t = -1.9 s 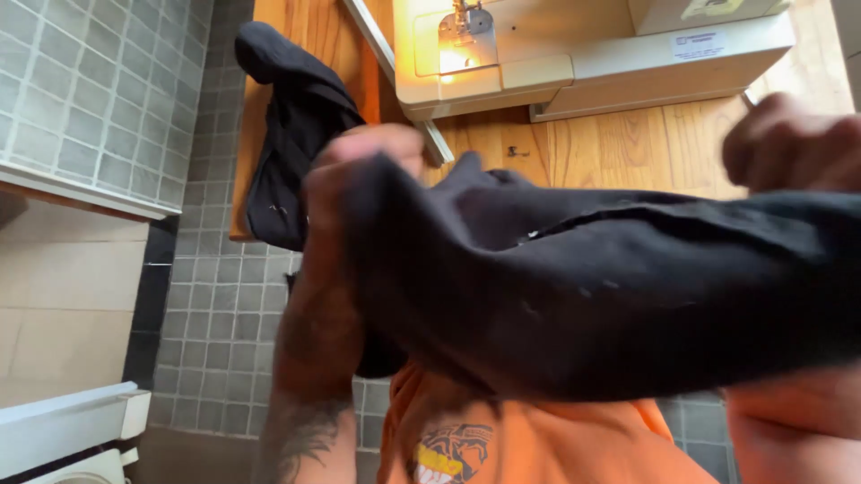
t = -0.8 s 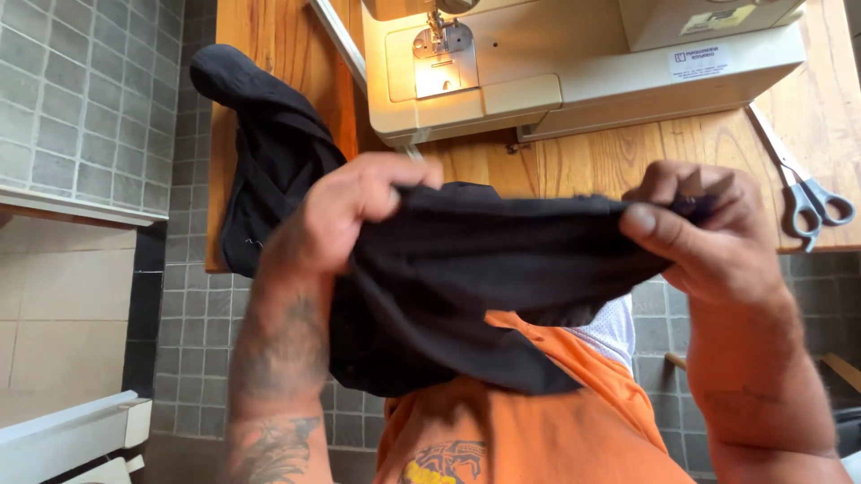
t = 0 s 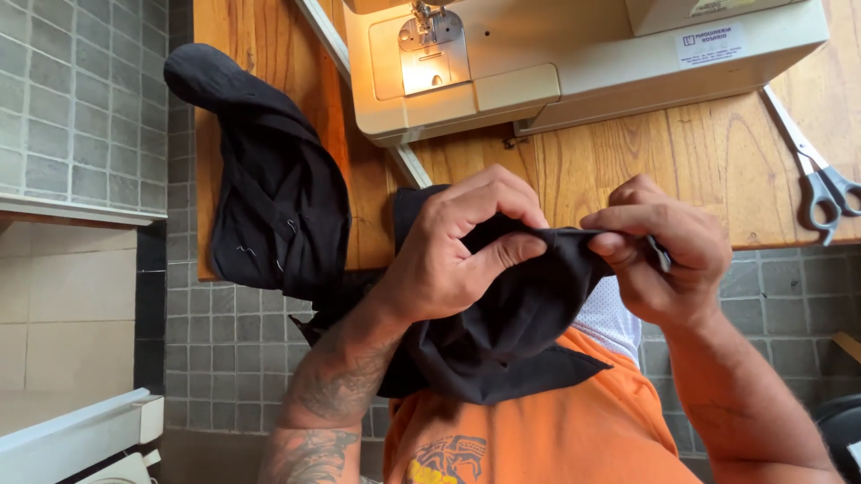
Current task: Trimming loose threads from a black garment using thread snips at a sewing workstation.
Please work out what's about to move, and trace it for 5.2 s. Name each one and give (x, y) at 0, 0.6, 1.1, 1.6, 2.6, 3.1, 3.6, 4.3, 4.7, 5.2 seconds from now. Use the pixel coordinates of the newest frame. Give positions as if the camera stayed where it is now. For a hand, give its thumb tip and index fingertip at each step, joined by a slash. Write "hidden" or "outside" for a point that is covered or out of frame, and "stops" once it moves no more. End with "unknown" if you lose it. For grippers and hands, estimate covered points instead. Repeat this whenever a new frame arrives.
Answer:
blue thread snips: (659, 251) (631, 320) (612, 249) (611, 267) (584, 255) (585, 261) (592, 263) (581, 261) (632, 219) (630, 222)
left hand: (547, 238)/(541, 232) (543, 242)/(535, 236) (520, 224)/(524, 223) (512, 246)/(514, 242) (532, 247)/(529, 246) (541, 257)/(536, 259) (533, 256)/(529, 254) (537, 255)/(534, 250) (536, 254)/(535, 253) (531, 243)/(521, 237)
right hand: (597, 238)/(594, 224) (600, 259)/(600, 242) (564, 230)/(564, 230) (582, 253)/(591, 214) (592, 271)/(594, 231) (593, 271)/(600, 240) (608, 279)/(600, 236) (591, 275)/(590, 240) (602, 252)/(604, 216) (580, 243)/(584, 247)

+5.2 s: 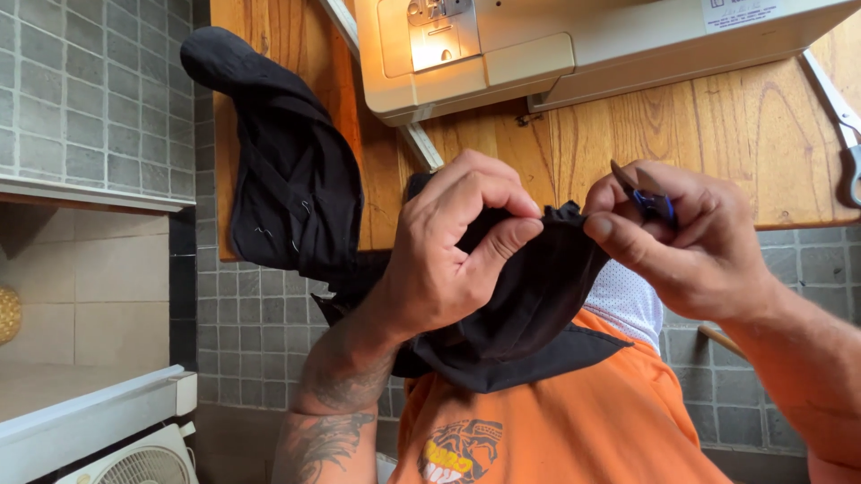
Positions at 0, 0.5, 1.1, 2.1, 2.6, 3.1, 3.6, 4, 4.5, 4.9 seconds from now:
black garment: (509, 312) (507, 313) (515, 325) (498, 321) (494, 328) (496, 324) (498, 320) (510, 323) (514, 317) (497, 319)
blue thread snips: (646, 199) (650, 209) (670, 167) (622, 180) (602, 248) (595, 243) (658, 214) (618, 180) (676, 161) (645, 188)
left hand: (535, 218)/(527, 213) (551, 225)/(559, 192) (529, 253)/(557, 247) (548, 263)/(573, 214) (541, 271)/(558, 212) (540, 269)/(561, 206) (539, 264)/(558, 191) (547, 254)/(548, 228) (517, 267)/(533, 259) (524, 270)/(514, 274)
right hand: (592, 222)/(597, 226) (596, 221)/(606, 228) (603, 204)/(606, 214) (598, 189)/(580, 180) (607, 259)/(609, 213) (613, 240)/(599, 209) (618, 234)/(640, 198) (571, 209)/(566, 222) (601, 185)/(602, 195) (625, 207)/(616, 157)

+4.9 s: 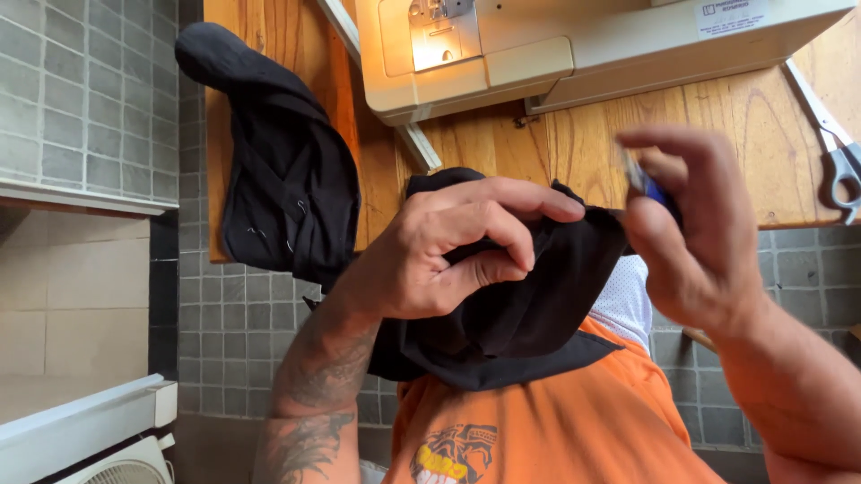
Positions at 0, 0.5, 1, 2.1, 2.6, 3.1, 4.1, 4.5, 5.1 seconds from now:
black garment: (504, 312) (498, 314) (498, 314) (498, 318) (494, 324) (491, 329) stops
blue thread snips: (646, 186) (597, 238) (580, 237) (595, 244) (593, 246) (594, 248) (582, 244) (584, 248) (592, 253)
left hand: (531, 263)/(521, 267) (533, 255)/(530, 264) (538, 261)/(536, 270) (528, 264)/(528, 273) (531, 264)/(528, 276) (531, 267)/(528, 280) (532, 270)/(528, 282) (526, 274)/(526, 284) (525, 279)/(522, 288)
right hand: (627, 204)/(617, 156) (615, 251)/(608, 198) (613, 238)/(591, 195) (632, 250)/(611, 209) (629, 252)/(609, 210) (648, 249)/(610, 210) (619, 241)/(600, 211) (615, 246)/(595, 217) (618, 252)/(604, 221)

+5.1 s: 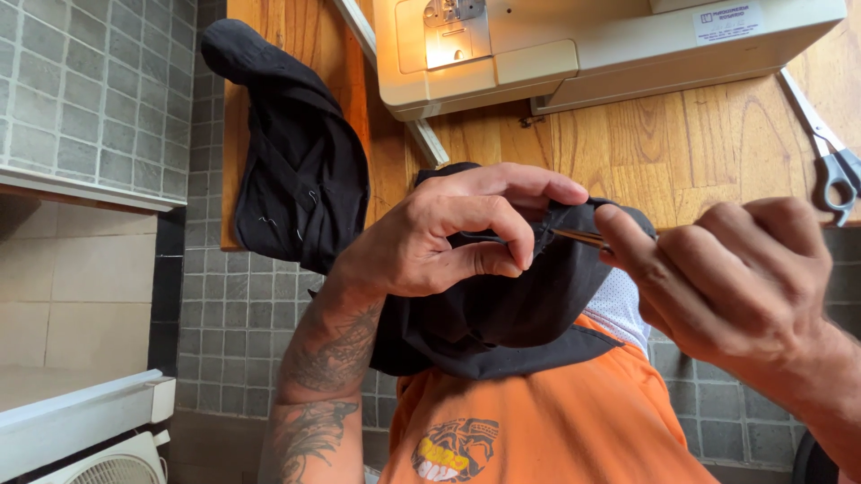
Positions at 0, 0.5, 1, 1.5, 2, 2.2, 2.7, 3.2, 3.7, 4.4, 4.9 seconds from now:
left hand: (526, 259)/(523, 268) (527, 257)/(524, 268) (526, 259)/(523, 268) (524, 266)/(521, 275) (521, 267)/(515, 277) (521, 264)/(517, 276) (522, 268)/(516, 279) (517, 269)/(505, 281) (518, 276)/(512, 284) (517, 284)/(515, 287) (513, 290)/(513, 292)
right hand: (614, 238)/(601, 209) (616, 239)/(602, 209) (620, 237)/(595, 209) (615, 232)/(598, 205) (622, 235)/(598, 208) (615, 238)/(597, 209) (628, 230)/(616, 207) (613, 240)/(597, 210) (651, 239)/(597, 213) (613, 235)/(600, 211) (605, 234)/(591, 210)

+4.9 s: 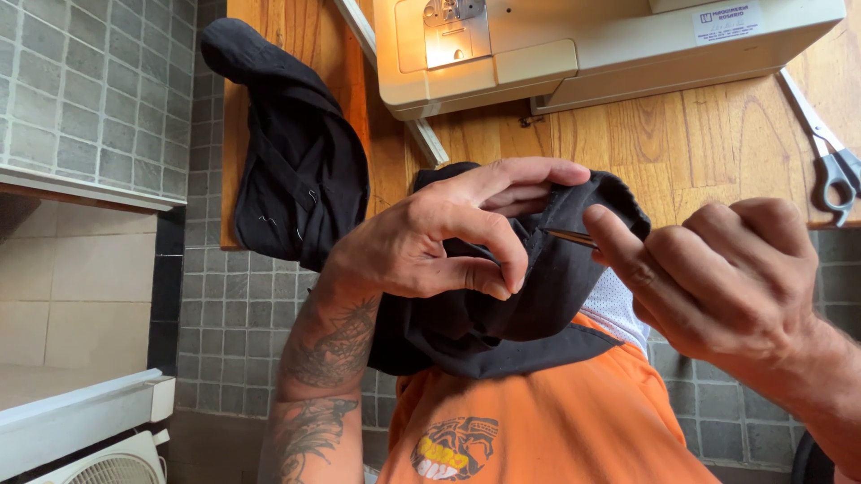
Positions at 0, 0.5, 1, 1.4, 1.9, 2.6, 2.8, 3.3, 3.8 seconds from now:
black garment: (491, 317) (492, 317) (492, 317) (492, 317) (488, 313) (490, 300) (488, 299) (494, 289) (509, 293)
blue thread snips: (581, 239) (582, 242) (580, 244) (574, 238) (578, 235) (568, 208) (611, 205) (665, 151) (653, 181)
left hand: (514, 290)/(514, 293) (514, 287)/(511, 290) (511, 286)/(510, 289) (514, 290)/(511, 293) (507, 280)/(504, 283) (511, 267)/(510, 268) (505, 262)/(501, 266) (494, 242)/(495, 243) (534, 219)/(526, 209)
right hand: (606, 234)/(592, 210) (610, 234)/(597, 212) (619, 228)/(591, 213) (614, 228)/(594, 217) (600, 230)/(589, 205) (595, 209)/(585, 185) (602, 215)/(616, 167) (604, 171)/(636, 197) (609, 172)/(613, 186)

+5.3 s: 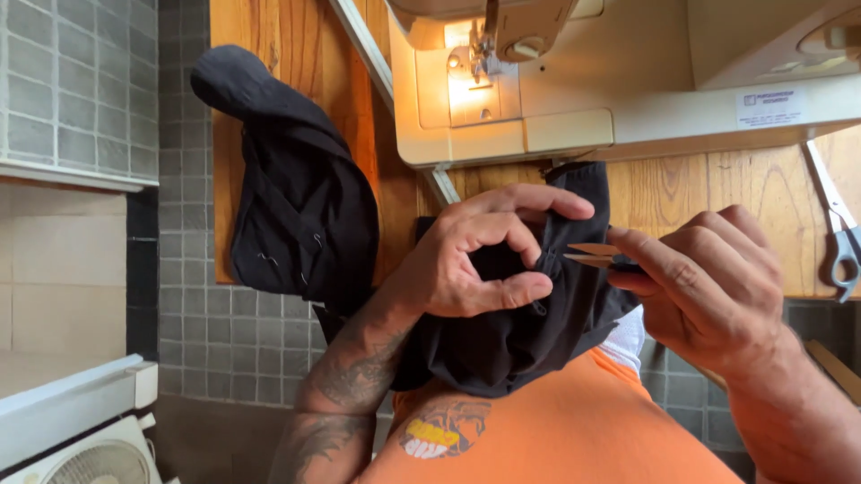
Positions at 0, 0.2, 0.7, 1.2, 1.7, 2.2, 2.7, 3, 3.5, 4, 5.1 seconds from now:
black garment: (498, 333) (498, 328) (490, 332) (490, 333) (494, 334) (493, 332) (479, 332) (486, 334) (483, 334) (495, 324) (501, 335)
blue thread snips: (605, 257) (596, 253) (582, 256) (583, 259) (585, 259) (572, 257) (558, 253) (557, 254) (580, 240) (573, 252) (576, 268)
left hand: (549, 281)/(527, 273) (547, 275)/(523, 267) (544, 279)/(520, 273) (540, 278)/(516, 272) (536, 278)/(512, 270) (532, 277)/(508, 270) (515, 276)/(492, 270) (522, 283)/(495, 276) (517, 286)/(497, 279) (528, 269)/(497, 266) (539, 280)/(509, 276)
right hand: (620, 267)/(615, 227) (607, 267)/(604, 226) (593, 271)/(596, 234) (596, 273)/(598, 240) (595, 273)/(598, 240) (585, 271)/(585, 238) (569, 267)/(571, 234) (570, 263)/(566, 234) (590, 247)/(578, 214) (598, 260)/(577, 287) (576, 279)/(584, 246)

